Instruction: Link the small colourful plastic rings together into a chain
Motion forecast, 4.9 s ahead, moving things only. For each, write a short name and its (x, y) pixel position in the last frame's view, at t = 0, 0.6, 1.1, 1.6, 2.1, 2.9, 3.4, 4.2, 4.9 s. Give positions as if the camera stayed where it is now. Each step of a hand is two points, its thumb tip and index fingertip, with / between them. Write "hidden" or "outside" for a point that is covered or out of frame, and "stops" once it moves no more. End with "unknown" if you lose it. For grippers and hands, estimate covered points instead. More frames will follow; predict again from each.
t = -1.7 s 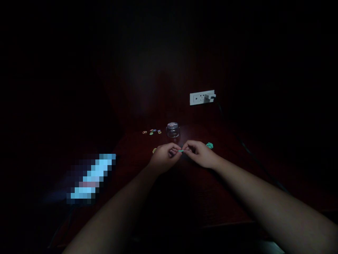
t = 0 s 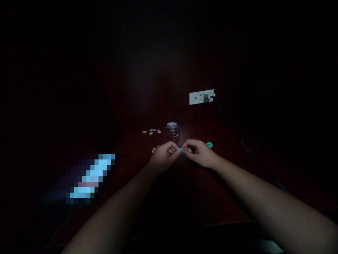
left hand: (181, 152)/(178, 153) (181, 153)/(181, 152) (181, 154)/(181, 152) (180, 154)/(181, 153) (180, 153)/(180, 153) (175, 148)/(176, 148) (179, 149)/(177, 150) (182, 155)/(180, 153) (182, 154)/(178, 154)

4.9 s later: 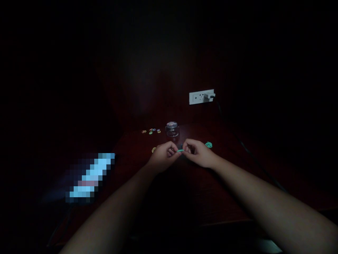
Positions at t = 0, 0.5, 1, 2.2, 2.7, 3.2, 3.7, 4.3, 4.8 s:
left hand: (181, 154)/(178, 154) (181, 155)/(181, 154) (182, 156)/(181, 155) (183, 155)/(185, 151) (182, 153)/(181, 150) (181, 154)/(179, 152) stops

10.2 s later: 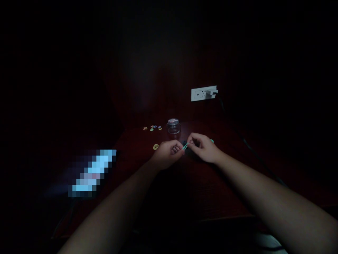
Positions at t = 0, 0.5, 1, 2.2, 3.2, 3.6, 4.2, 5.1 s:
right hand: (187, 146)/(190, 147) (185, 152)/(188, 152) (186, 151)/(188, 150) (186, 152)/(188, 152) (185, 150)/(187, 151) (185, 150)/(187, 150) (185, 152)/(185, 149) (184, 149)/(183, 150)

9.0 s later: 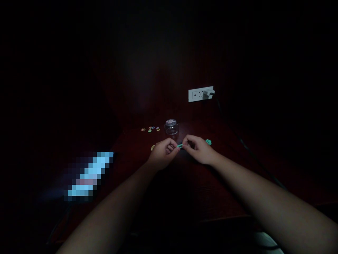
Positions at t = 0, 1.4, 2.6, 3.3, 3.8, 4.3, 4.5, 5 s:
green ring: (180, 146) (206, 141) hidden hidden hidden hidden hidden hidden
yellow ring: (149, 131) hidden hidden (150, 131) hidden hidden hidden (175, 140)
left hand: (180, 149)/(178, 149) (165, 140)/(164, 141) (151, 133)/(151, 129) (150, 132)/(149, 132) (148, 129)/(147, 132) (149, 131)/(148, 133) (151, 135)/(150, 136) (175, 143)/(171, 141)
right hand: (183, 147)/(184, 148) (208, 140)/(210, 141) (181, 164)/(188, 163) (182, 164)/(188, 165) (182, 165)/(188, 165) (182, 163)/(188, 162) (182, 163)/(188, 162) (180, 148)/(181, 144)

